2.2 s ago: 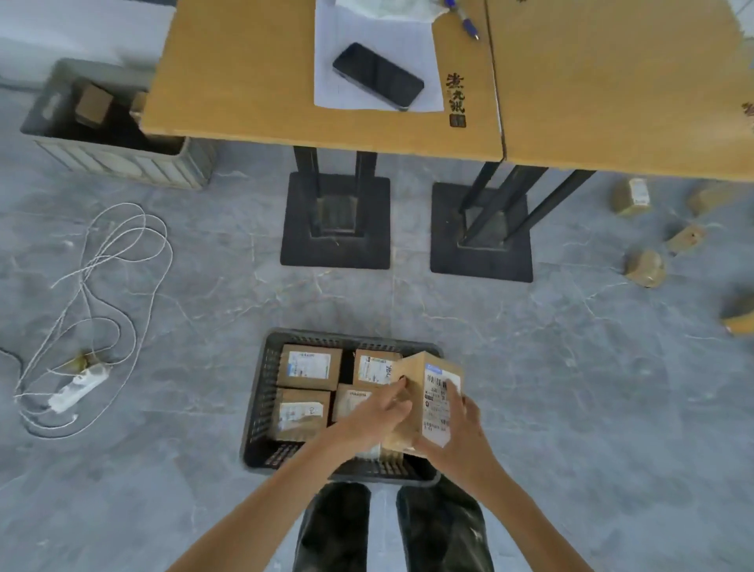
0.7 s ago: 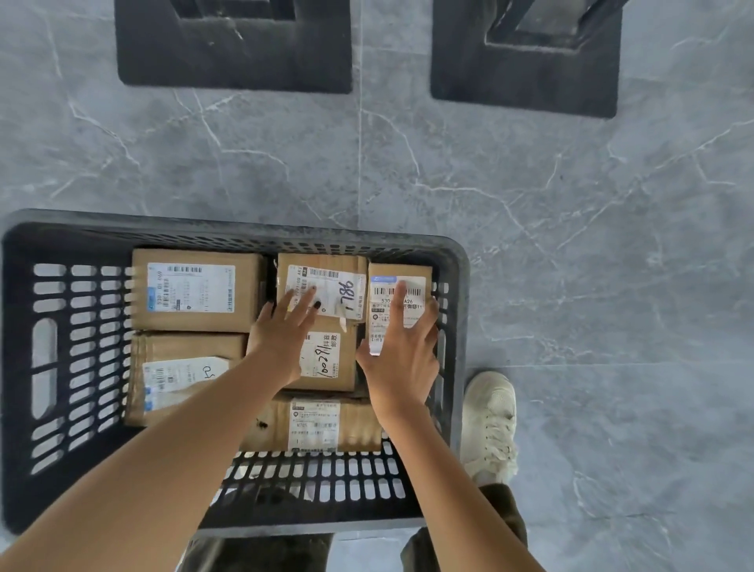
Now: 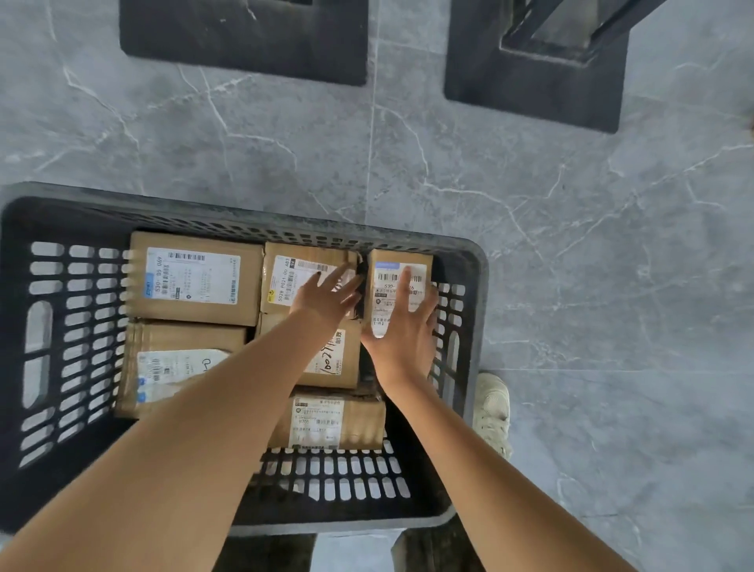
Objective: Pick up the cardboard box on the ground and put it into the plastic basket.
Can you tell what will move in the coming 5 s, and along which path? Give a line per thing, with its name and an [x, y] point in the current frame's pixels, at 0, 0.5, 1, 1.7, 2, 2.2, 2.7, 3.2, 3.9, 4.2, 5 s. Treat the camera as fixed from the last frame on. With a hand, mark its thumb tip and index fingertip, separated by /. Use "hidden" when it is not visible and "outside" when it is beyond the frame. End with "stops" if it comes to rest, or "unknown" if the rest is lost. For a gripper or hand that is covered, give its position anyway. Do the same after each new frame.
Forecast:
left hand: [323, 314]/[363, 281] [301, 393]/[335, 363] [284, 397]/[299, 370] unknown
right hand: [363, 322]/[410, 266] [374, 352]/[390, 319] [375, 374]/[369, 374] unknown

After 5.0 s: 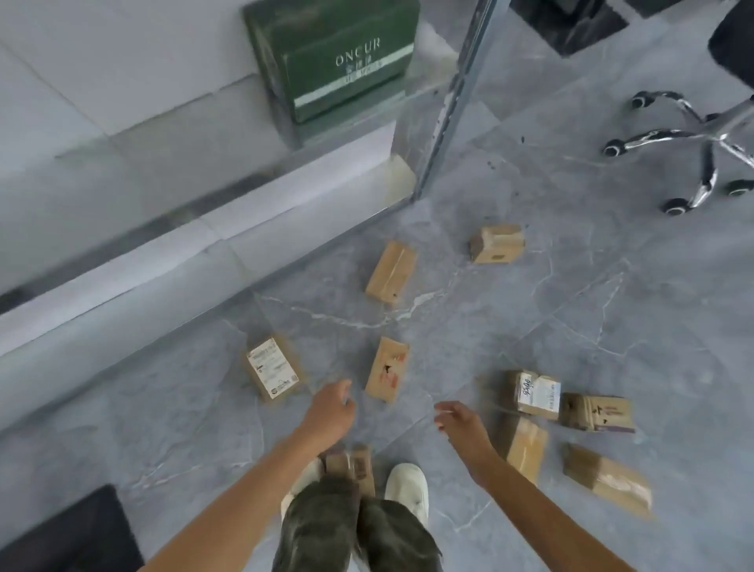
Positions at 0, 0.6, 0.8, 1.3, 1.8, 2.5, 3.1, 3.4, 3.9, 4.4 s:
cardboard box with red print and torn label: [386, 369] [399, 367] [437, 343] hidden hidden hidden hidden hidden hidden hidden
left hand: [350, 399]/[347, 379] [392, 393]/[381, 370] [418, 375]/[413, 339] unknown
right hand: [444, 420]/[431, 413] [406, 387]/[408, 377] [450, 373]/[449, 351] unknown

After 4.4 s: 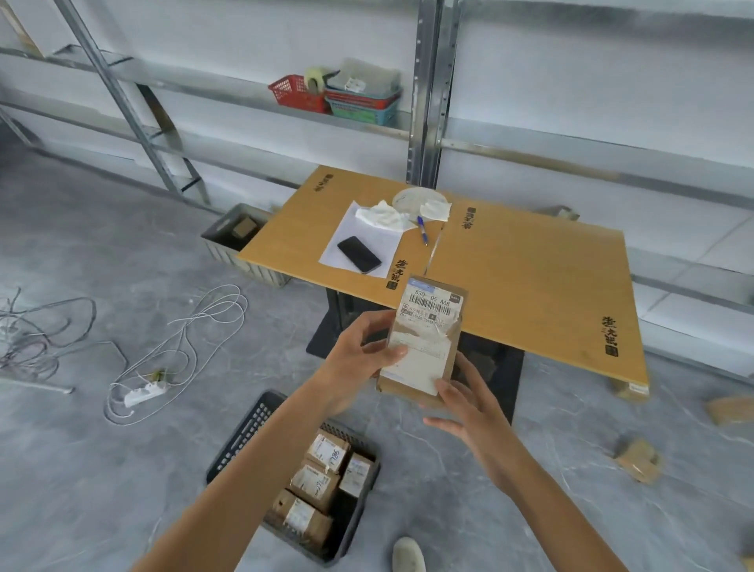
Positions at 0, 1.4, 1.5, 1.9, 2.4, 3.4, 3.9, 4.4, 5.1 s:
cardboard box with red print and torn label: [422, 340] [280, 425] [283, 425] [283, 426] [289, 431] stops
left hand: [405, 351]/[400, 320] [277, 432]/[267, 423] [276, 431]/[273, 428] [277, 438]/[280, 439] [269, 379]/[275, 379] [623, 364]/[665, 346] outside outside outside
right hand: [434, 384]/[443, 346] [291, 425]/[304, 424] [296, 422]/[306, 424] [298, 438]/[309, 432] [299, 395]/[297, 390] outside outside outside outside

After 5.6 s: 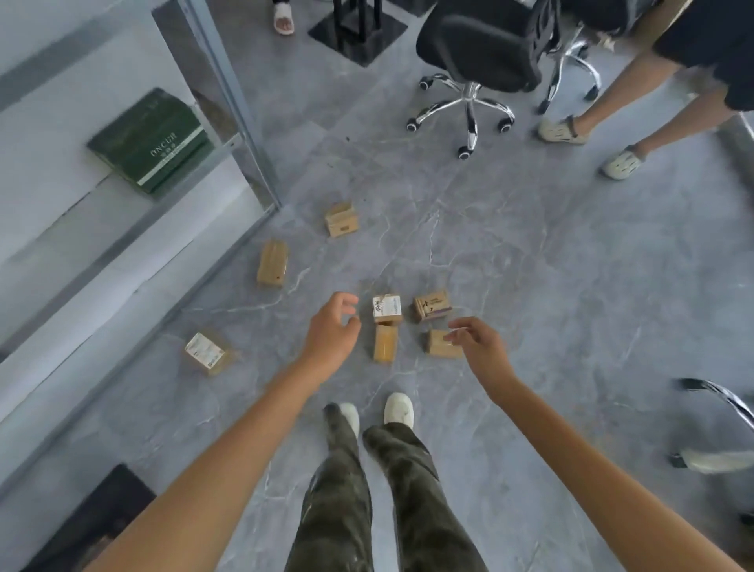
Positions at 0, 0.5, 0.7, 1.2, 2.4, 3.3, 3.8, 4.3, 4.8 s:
cardboard box with orange tape: [385, 343] [385, 343] [385, 343] [383, 311] hidden hidden hidden hidden hidden
left hand: [351, 316]/[355, 300] [364, 356]/[361, 342] [376, 363]/[368, 346] [393, 317]/[381, 324] unknown
right hand: [461, 334]/[448, 329] [406, 359]/[406, 355] [392, 355]/[399, 351] [402, 332]/[394, 308] unknown

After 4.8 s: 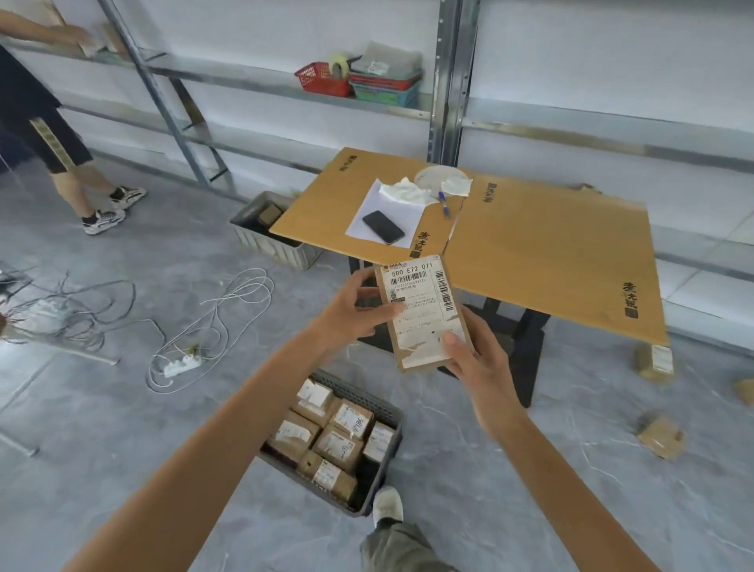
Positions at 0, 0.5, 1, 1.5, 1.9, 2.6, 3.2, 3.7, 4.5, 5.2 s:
cardboard box with orange tape: [423, 311] [351, 272] [307, 348] [296, 410] [295, 407] [301, 406] stops
left hand: [403, 305]/[388, 272] [337, 269]/[323, 256] [285, 352]/[289, 355] [284, 416]/[288, 411] [281, 416]/[283, 418] [296, 321]/[303, 321] [419, 179]/[434, 168] [585, 303]/[608, 274] outside outside
right hand: [439, 333]/[445, 303] [369, 285]/[384, 282] [311, 348]/[325, 351] [304, 415]/[316, 415] [305, 415]/[317, 409] [331, 330]/[327, 327] [495, 212]/[479, 205] outside outside outside

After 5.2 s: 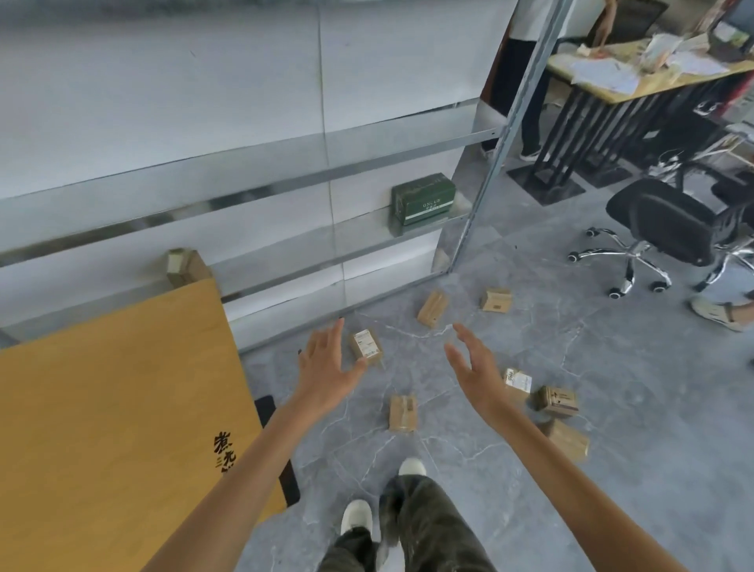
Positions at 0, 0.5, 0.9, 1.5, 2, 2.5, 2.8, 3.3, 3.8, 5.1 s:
cardboard box with white barcode label: [365, 346] [365, 346] [365, 346] [370, 329] [392, 193] [350, 77] [270, 167] [187, 333] [203, 556] outside
left hand: [364, 354]/[337, 313] [368, 318]/[345, 297] [373, 340]/[357, 331] [370, 340]/[364, 332] [384, 194]/[379, 183] [350, 77]/[315, 64] [251, 194]/[211, 162] [124, 463]/[102, 406] outside unknown
right hand: [446, 344]/[452, 323] [434, 296]/[435, 290] [387, 332]/[390, 328] [383, 326]/[387, 328] [414, 194]/[417, 185] [391, 101]/[400, 66] [305, 194]/[304, 145] [215, 416]/[215, 323] outside unknown

